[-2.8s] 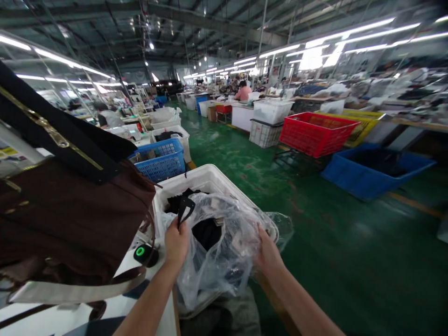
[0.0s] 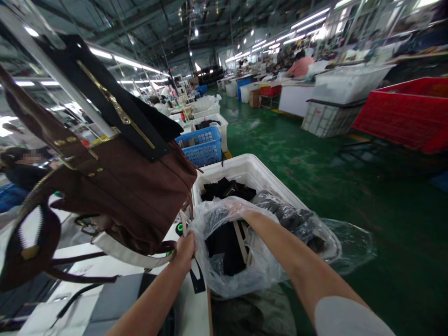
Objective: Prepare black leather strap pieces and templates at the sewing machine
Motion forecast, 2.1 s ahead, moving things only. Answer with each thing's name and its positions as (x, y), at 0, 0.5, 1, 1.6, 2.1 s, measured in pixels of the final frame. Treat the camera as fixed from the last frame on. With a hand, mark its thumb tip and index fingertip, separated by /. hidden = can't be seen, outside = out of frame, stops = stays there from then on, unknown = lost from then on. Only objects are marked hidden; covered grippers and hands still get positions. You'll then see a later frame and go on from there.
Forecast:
clear plastic bag: (234, 246) (234, 248) (239, 266) (240, 292) (240, 292)
slotted black strap piece with beige back: (192, 254) (193, 255) (191, 253) (173, 279) outside
left hand: (192, 229)/(195, 238) (194, 229)/(197, 237) (196, 235)/(199, 232) (182, 287)/(197, 271) unknown

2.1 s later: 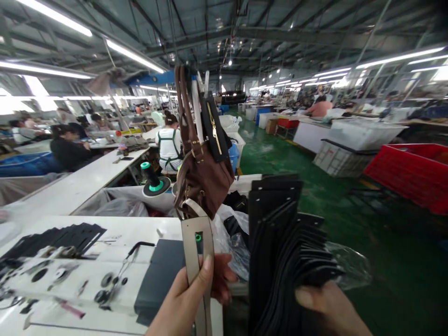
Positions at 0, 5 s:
slotted black strap piece with beige back: (199, 266) outside
right hand: (291, 294)/(272, 258) outside

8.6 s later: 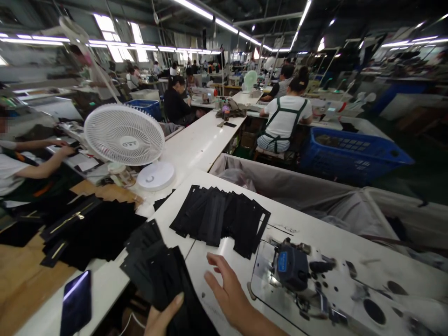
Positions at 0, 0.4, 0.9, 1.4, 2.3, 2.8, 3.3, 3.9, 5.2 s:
bundle of black leather strap pieces: (165, 280) (225, 292) outside outside outside outside outside outside outside
left hand: (177, 283)/(174, 274) (248, 311)/(239, 298) outside outside outside outside outside outside/(339, 335) (271, 332)/(261, 327)
right hand: (210, 272)/(209, 255) (252, 323)/(246, 293) outside outside outside outside outside outside outside

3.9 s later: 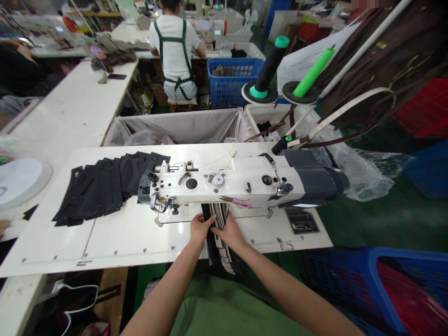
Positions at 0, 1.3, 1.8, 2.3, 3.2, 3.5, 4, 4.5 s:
bundle of black leather strap pieces: (220, 238) (225, 241) (222, 223) (221, 235) (215, 236) (215, 235) (214, 236) (219, 236)
left hand: (211, 214)/(209, 215) (146, 249)/(142, 250) (98, 189)/(99, 191) (163, 223)/(164, 220) (209, 227)/(207, 228) (212, 232)/(208, 226) (210, 231)/(208, 230) (165, 250)/(163, 255)
right hand: (213, 227)/(221, 209) (219, 226)/(226, 215) (219, 224)/(227, 216) (219, 224)/(223, 212) (215, 225)/(214, 215) stops

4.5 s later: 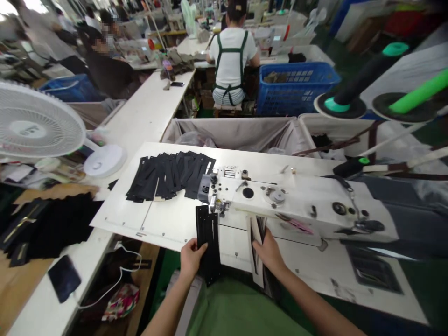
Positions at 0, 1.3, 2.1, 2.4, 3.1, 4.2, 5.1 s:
bundle of black leather strap pieces: (258, 247) (258, 243) (255, 248) (257, 249) (256, 249) (261, 237) (252, 243)
left hand: (206, 243)/(203, 247) (238, 237)/(237, 229) (256, 246)/(254, 239) (256, 244)/(255, 239) (253, 240)/(250, 239) (150, 169)/(151, 172) (252, 246)/(247, 236)
right hand: (257, 240)/(258, 224) (254, 228)/(258, 218) (253, 237)/(255, 227) (257, 236)/(257, 229) (256, 237)/(258, 228) (258, 239)/(262, 235) (252, 239)/(250, 236)

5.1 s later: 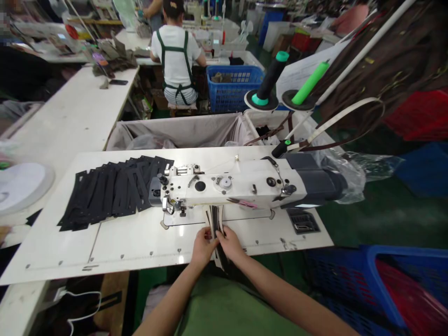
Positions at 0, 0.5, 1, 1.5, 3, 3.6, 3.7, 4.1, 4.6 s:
bundle of black leather strap pieces: (218, 235) (218, 238) (217, 237) (215, 239) (219, 230) (212, 237) (211, 239) (213, 240) (208, 241)
left hand: (218, 238)/(213, 230) (215, 241)/(212, 232) (215, 241)/(212, 232) (210, 239)/(207, 237) (110, 187)/(105, 182) (212, 237)/(210, 231) (211, 237)/(210, 234) (213, 236)/(212, 236) (204, 238)/(203, 238)

